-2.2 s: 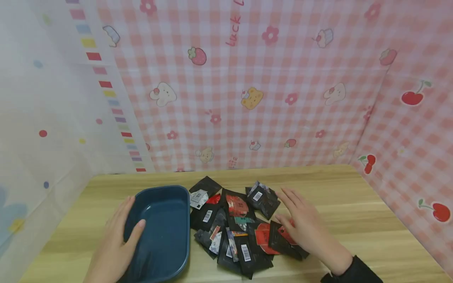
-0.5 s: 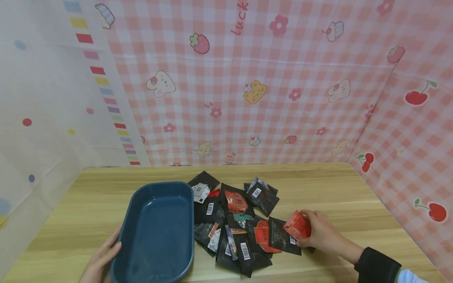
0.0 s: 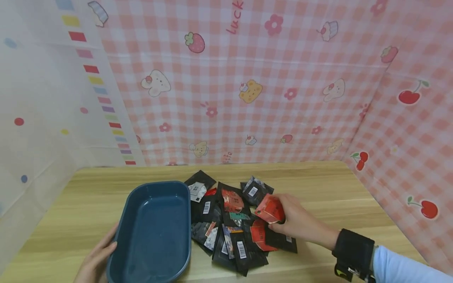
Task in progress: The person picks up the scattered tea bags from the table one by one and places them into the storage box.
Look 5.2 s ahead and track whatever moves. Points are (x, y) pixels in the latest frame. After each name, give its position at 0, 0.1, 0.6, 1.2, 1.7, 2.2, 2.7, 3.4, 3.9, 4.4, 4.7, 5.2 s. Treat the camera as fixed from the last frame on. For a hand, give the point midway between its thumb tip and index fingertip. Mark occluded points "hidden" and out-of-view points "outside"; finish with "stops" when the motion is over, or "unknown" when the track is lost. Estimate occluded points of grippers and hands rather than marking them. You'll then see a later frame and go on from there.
black tea bag with bright orange-red label: (272, 210) (257, 207) (183, 196) (163, 202) (167, 212) (171, 211) stops
black tea bag with barcode: (282, 240) (282, 240) (282, 240) (282, 240) (282, 240) (282, 240) (282, 240) (281, 231) (281, 232) (270, 227) (247, 218) (197, 210)
right hand: (266, 207) (251, 205) (182, 193) (161, 199) (161, 198) (174, 209) (224, 228) (269, 230) (275, 232) (263, 225) (241, 218) (196, 211)

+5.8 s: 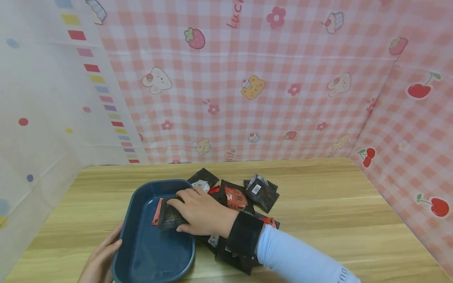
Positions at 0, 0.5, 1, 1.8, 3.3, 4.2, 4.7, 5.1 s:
black tea bag with barcode: (262, 194) (262, 194) (262, 194) (262, 194) (264, 192) (220, 180) (180, 198) (170, 212)
right hand: (174, 212) (172, 206) (174, 202) (207, 188) (268, 190) (224, 172) (186, 186) (176, 196)

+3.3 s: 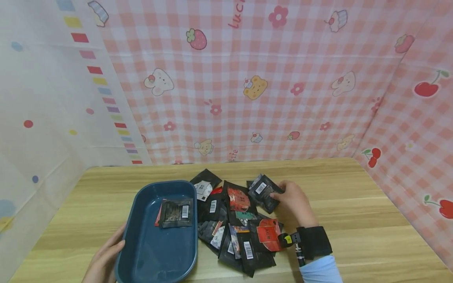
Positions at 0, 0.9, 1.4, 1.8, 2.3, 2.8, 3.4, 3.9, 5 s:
black tea bag with barcode: (267, 193) (222, 181) (182, 199) (172, 213) (171, 216) (170, 220) stops
right hand: (271, 190) (226, 173) (189, 187) (178, 197) (178, 194) (190, 192) (218, 186) (252, 184) (266, 189)

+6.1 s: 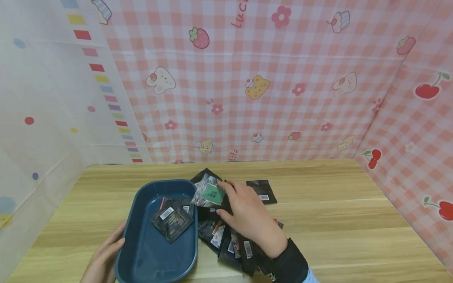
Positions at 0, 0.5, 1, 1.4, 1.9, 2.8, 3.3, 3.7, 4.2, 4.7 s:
tea bag with green label and grey pattern: (210, 193) (173, 234) (175, 241) (180, 244) (167, 252) stops
right hand: (217, 195) (181, 232) (178, 239) (178, 239) (191, 218) (249, 188) (261, 193) (262, 195) (260, 195) (261, 189)

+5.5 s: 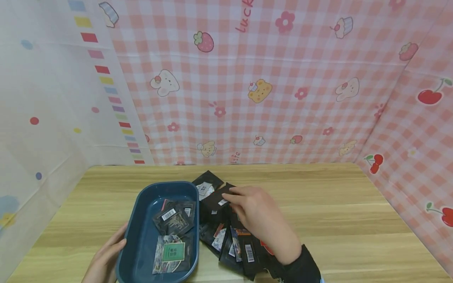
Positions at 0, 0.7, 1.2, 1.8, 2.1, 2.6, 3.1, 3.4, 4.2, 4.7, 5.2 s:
black tea bag with barcode: (217, 200) (176, 248) (176, 256) stops
black tea bag with dark red label: (240, 201) (240, 201) (240, 201) (240, 201) (240, 201) (240, 201) (239, 202) (241, 202) (242, 198) (236, 196) (188, 228)
right hand: (225, 197) (182, 246) (178, 251) (185, 240) (196, 225) (228, 207) (239, 205) (239, 205) (246, 197) (241, 192) (199, 221)

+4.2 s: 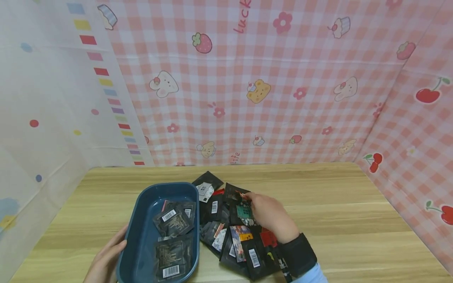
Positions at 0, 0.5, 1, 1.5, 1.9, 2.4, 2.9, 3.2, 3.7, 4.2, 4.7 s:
black tea bag with dark red label: (241, 198) (235, 196) (188, 228) (170, 271) (168, 273) (166, 275) (175, 270) stops
right hand: (246, 197) (240, 192) (199, 221) (170, 268) (170, 268) (167, 272) outside (218, 274) (248, 269) (266, 252) (268, 247)

